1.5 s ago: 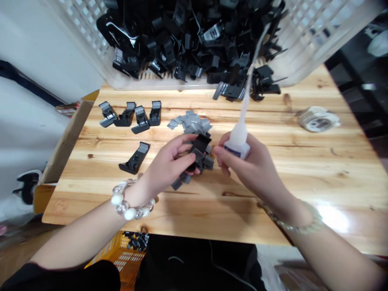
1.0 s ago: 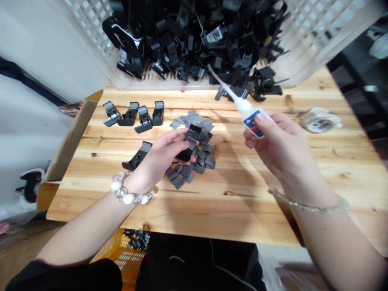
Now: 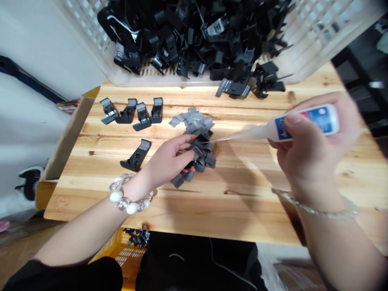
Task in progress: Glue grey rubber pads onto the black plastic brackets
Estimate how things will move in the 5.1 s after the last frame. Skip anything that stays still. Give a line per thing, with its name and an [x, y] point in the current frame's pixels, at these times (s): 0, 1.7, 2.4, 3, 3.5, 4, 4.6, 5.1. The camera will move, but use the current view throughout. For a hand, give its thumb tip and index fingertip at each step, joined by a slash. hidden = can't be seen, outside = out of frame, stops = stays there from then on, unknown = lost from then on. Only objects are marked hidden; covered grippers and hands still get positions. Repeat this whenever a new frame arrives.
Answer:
white glue bottle with long nozzle: [298, 124] hidden [254, 141] [230, 151] [244, 143] [241, 147] [237, 150] [239, 146]
black plastic bracket: [196, 150] [195, 150] [200, 148] [205, 155] [207, 160] [207, 162] stops
grey rubber pad: [196, 150] [195, 151] [200, 152] [205, 156] [213, 151] stops
left hand: [197, 152]/[202, 139] [197, 151]/[200, 138] [201, 149]/[200, 147] [207, 157]/[205, 155] [208, 163]/[206, 161] [208, 163]/[207, 160] [207, 163]/[207, 160] [210, 166]/[208, 162]

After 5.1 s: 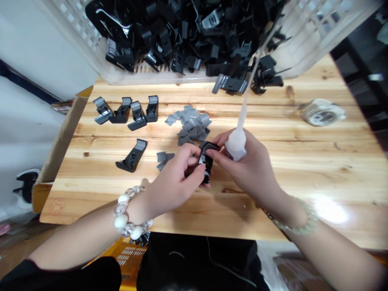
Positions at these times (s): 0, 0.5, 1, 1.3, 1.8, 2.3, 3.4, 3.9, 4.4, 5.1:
white glue bottle with long nozzle: [236, 144] [235, 140] [236, 141] [237, 141] [229, 147] [228, 147] [225, 150] [249, 136] [246, 135] [245, 136]
black plastic bracket: [206, 162] [208, 165] [207, 165] [207, 166] [198, 178] [200, 178] [200, 182] [101, 149] [106, 148] [106, 148]
bunch of three black brackets: [120, 112] [120, 112] [120, 112] [120, 112] [120, 112] [120, 112] [120, 112] [120, 112] [117, 112] [121, 104]
grey rubber pad: [207, 151] [210, 154] [210, 154] [210, 154] [205, 162] [203, 161] hidden hidden hidden hidden
left hand: [207, 165]/[204, 161] [208, 169]/[208, 164] [208, 169]/[208, 164] [208, 170]/[206, 163] [206, 157]/[204, 156] [205, 160]/[203, 156] [205, 163]/[201, 161] [111, 131]/[109, 136] [116, 109]/[93, 95] [131, 115]/[121, 101]
right hand: [210, 151]/[220, 146] [209, 156]/[221, 147] [211, 156]/[223, 148] [210, 156]/[221, 148] [204, 164]/[213, 153] [207, 159]/[212, 153] [203, 162]/[213, 156] [229, 132]/[240, 135] [226, 138]/[234, 139] [228, 139]/[235, 140]

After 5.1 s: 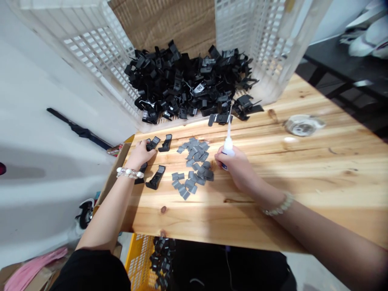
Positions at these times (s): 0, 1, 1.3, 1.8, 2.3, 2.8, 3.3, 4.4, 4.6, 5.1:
white glue bottle with long nozzle: [227, 154] [230, 152] [230, 152] [230, 151] [229, 150] [230, 149] [238, 145] [220, 154] [219, 160] [218, 159]
black plastic bracket: [141, 174] [141, 174] [141, 174] [142, 171] [142, 157] [143, 146] stops
black plastic bracket: [156, 178] [156, 178] [156, 178] [156, 179] [151, 146] [154, 144] stops
bunch of three black brackets: [150, 145] [88, 266] [142, 271] hidden hidden hidden hidden hidden hidden hidden
black plastic bracket: [220, 120] [220, 120] [220, 120] [220, 120] [220, 120] [220, 120] [208, 126] [184, 158] [182, 156] [181, 161]
left hand: [156, 150]/[150, 143] [85, 277]/[99, 256] [145, 283]/[151, 252] [156, 189]/[153, 172] [152, 150]/[154, 145] [205, 125]/[203, 123] [201, 126]/[205, 116] [186, 161]/[189, 160] [185, 161]/[185, 151] [187, 166]/[185, 155]
right hand: [216, 158]/[221, 157] [218, 155]/[224, 153] [217, 156]/[223, 153] [218, 155]/[223, 151] [218, 155]/[223, 154] [219, 153]/[223, 152] [224, 143]/[229, 146] [205, 164]/[211, 161] [208, 170]/[211, 165] [210, 168]/[213, 165]

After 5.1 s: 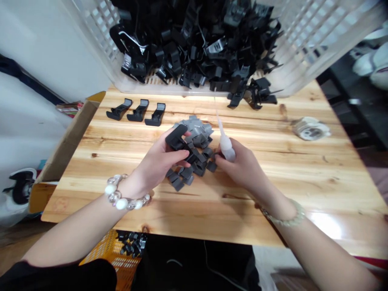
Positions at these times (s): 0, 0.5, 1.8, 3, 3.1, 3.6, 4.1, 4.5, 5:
white glue bottle with long nozzle: [227, 149] [226, 152] [226, 157] [226, 156] [228, 154] [233, 151] [228, 159] [225, 157] [232, 153]
black plastic bracket: [182, 144] [188, 147] [194, 183] [192, 164] [192, 164] [188, 158] [188, 156] [190, 159] [194, 158]
grey rubber pad: hidden [205, 163] [205, 164] [204, 162] [202, 161] [205, 161] [207, 164] [206, 171] [206, 163]
left hand: [192, 152]/[189, 137] [196, 145]/[204, 150] [208, 177]/[214, 178] [207, 169]/[205, 153] [205, 169]/[205, 152] [205, 161]/[201, 150] [203, 165]/[200, 149] [198, 169]/[201, 149] [201, 165]/[207, 142]
right hand: [215, 158]/[219, 154] [205, 164]/[214, 157] [209, 165]/[213, 160] [207, 165]/[213, 158] [207, 162]/[213, 155] [209, 163]/[218, 155] [214, 156]/[217, 157] [206, 168]/[214, 159] [210, 160]/[220, 152]

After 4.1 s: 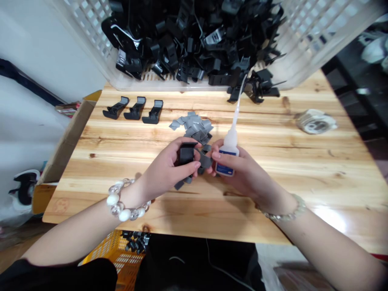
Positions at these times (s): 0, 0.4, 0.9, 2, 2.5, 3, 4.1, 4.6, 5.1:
white glue bottle with long nozzle: [227, 156] [225, 155] [232, 149] [226, 154] [237, 135] [283, 112] [294, 138] [291, 139] [309, 143]
black plastic bracket: [186, 154] [188, 157] [192, 155] [197, 157] [193, 154] [194, 159] [197, 170] stops
grey rubber pad: [206, 162] [205, 169] [204, 161] [199, 162] [192, 157] [194, 161] [197, 171] stops
left hand: [202, 163]/[198, 147] [197, 167]/[200, 146] [200, 163]/[206, 139] [202, 165]/[205, 141] [196, 158]/[200, 160] [195, 162]/[201, 167] [196, 176]/[201, 178] [197, 175]/[201, 178] [195, 179]/[205, 176]
right hand: [212, 153]/[216, 154] [205, 166]/[213, 156] [209, 158]/[219, 149] [202, 161]/[213, 157] [241, 122]/[230, 131] [283, 106]/[289, 112] [281, 127]/[281, 127] [279, 127]/[278, 130] [294, 131]/[293, 129]

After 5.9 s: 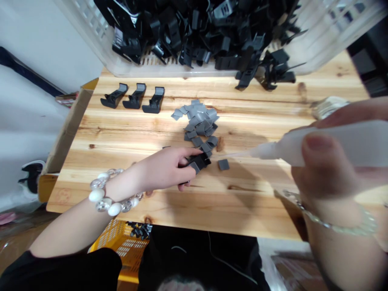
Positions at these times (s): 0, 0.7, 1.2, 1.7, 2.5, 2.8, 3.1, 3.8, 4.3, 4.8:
white glue bottle with long nozzle: [333, 145] [331, 150] [290, 104] [242, 146] [232, 152] [258, 136] [250, 141] [244, 146] [235, 151] [242, 143]
black plastic bracket: [198, 162] [198, 163] [198, 147] [202, 146] [206, 152] [205, 156] [205, 157] stops
grey rubber pad: [195, 167] [194, 168] [197, 150] [201, 151] [205, 154] [218, 140] [213, 145] [212, 149] stops
left hand: [192, 173]/[204, 152] [191, 174]/[204, 152] [199, 151]/[206, 149] [205, 150]/[208, 150] [210, 156]/[212, 156] [213, 156]/[210, 159] [208, 157]/[209, 161] stops
right hand: [310, 129]/[310, 133] [300, 138]/[296, 141] [294, 97]/[302, 101] [218, 153]/[219, 151] [211, 155]/[214, 157] [225, 140]/[229, 141] [220, 146]/[225, 148] [219, 149]/[223, 148] [216, 151]/[219, 148] [216, 149]/[223, 148]

